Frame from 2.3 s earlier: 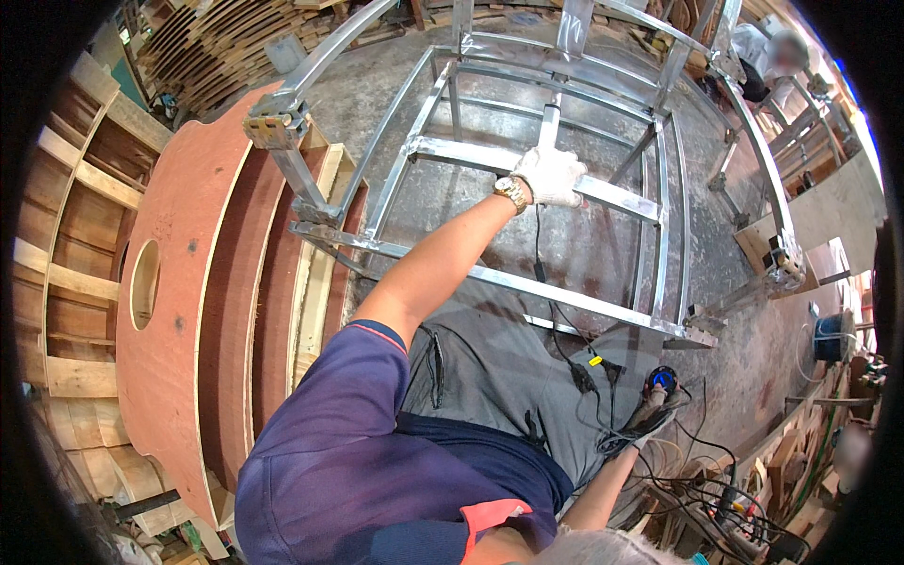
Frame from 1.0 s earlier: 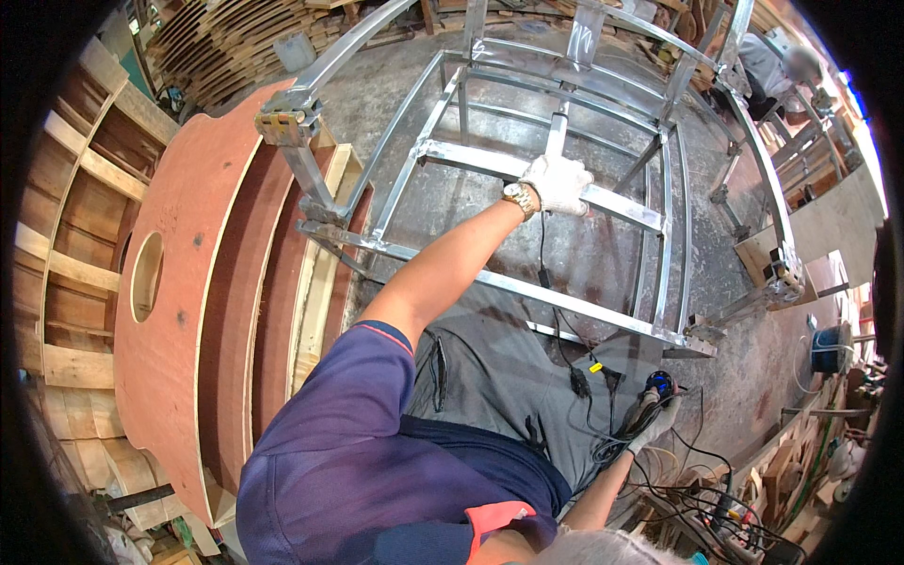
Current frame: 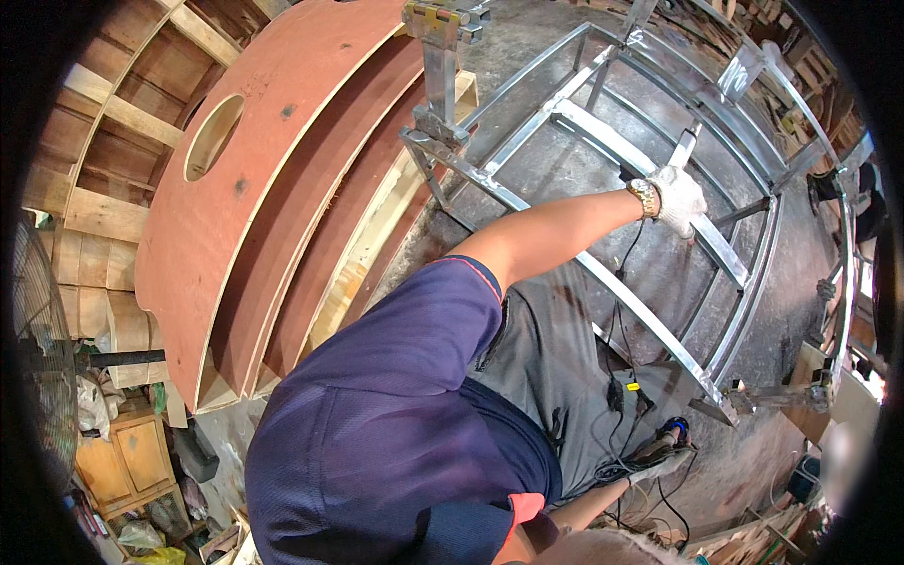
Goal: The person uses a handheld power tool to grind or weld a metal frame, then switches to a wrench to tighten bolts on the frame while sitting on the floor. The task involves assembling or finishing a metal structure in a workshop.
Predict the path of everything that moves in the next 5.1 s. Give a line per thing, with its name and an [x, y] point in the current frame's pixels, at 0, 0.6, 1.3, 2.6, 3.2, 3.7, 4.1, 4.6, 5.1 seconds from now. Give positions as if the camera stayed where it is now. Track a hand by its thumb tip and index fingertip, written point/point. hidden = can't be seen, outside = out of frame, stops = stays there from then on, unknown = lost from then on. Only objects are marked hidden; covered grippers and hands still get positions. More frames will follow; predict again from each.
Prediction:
left hand: [684, 236]/[683, 215] [685, 241]/[682, 213] [685, 237]/[682, 214] [685, 243]/[684, 210] [684, 236]/[686, 209] [685, 237]/[687, 210] [685, 236]/[686, 210] [683, 238]/[685, 210] [699, 196]/[684, 176]

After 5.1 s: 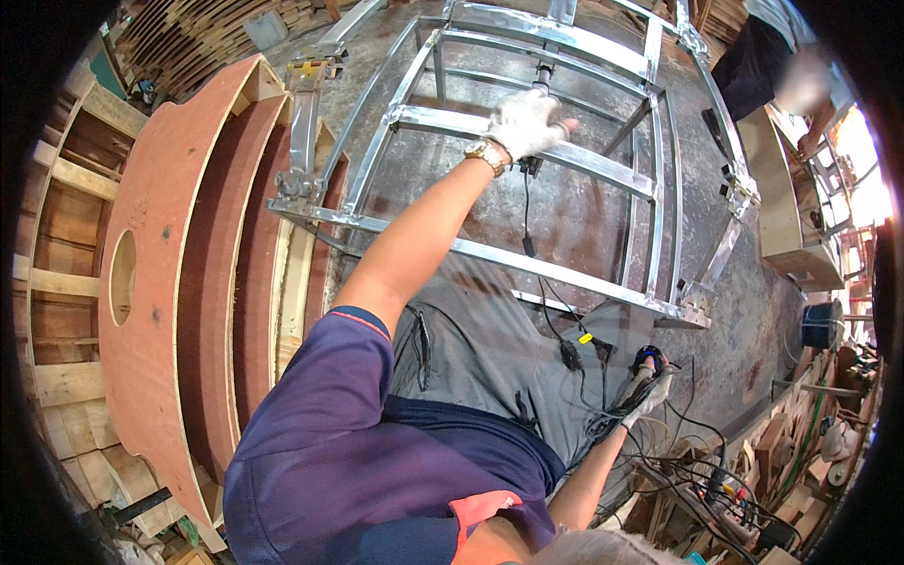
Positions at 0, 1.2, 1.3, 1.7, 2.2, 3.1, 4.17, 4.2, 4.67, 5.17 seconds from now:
left hand: [570, 131]/[550, 119] [528, 117]/[506, 117] [527, 117]/[506, 115] [526, 116]/[506, 109] [526, 118]/[507, 110] [524, 117]/[505, 117] stops

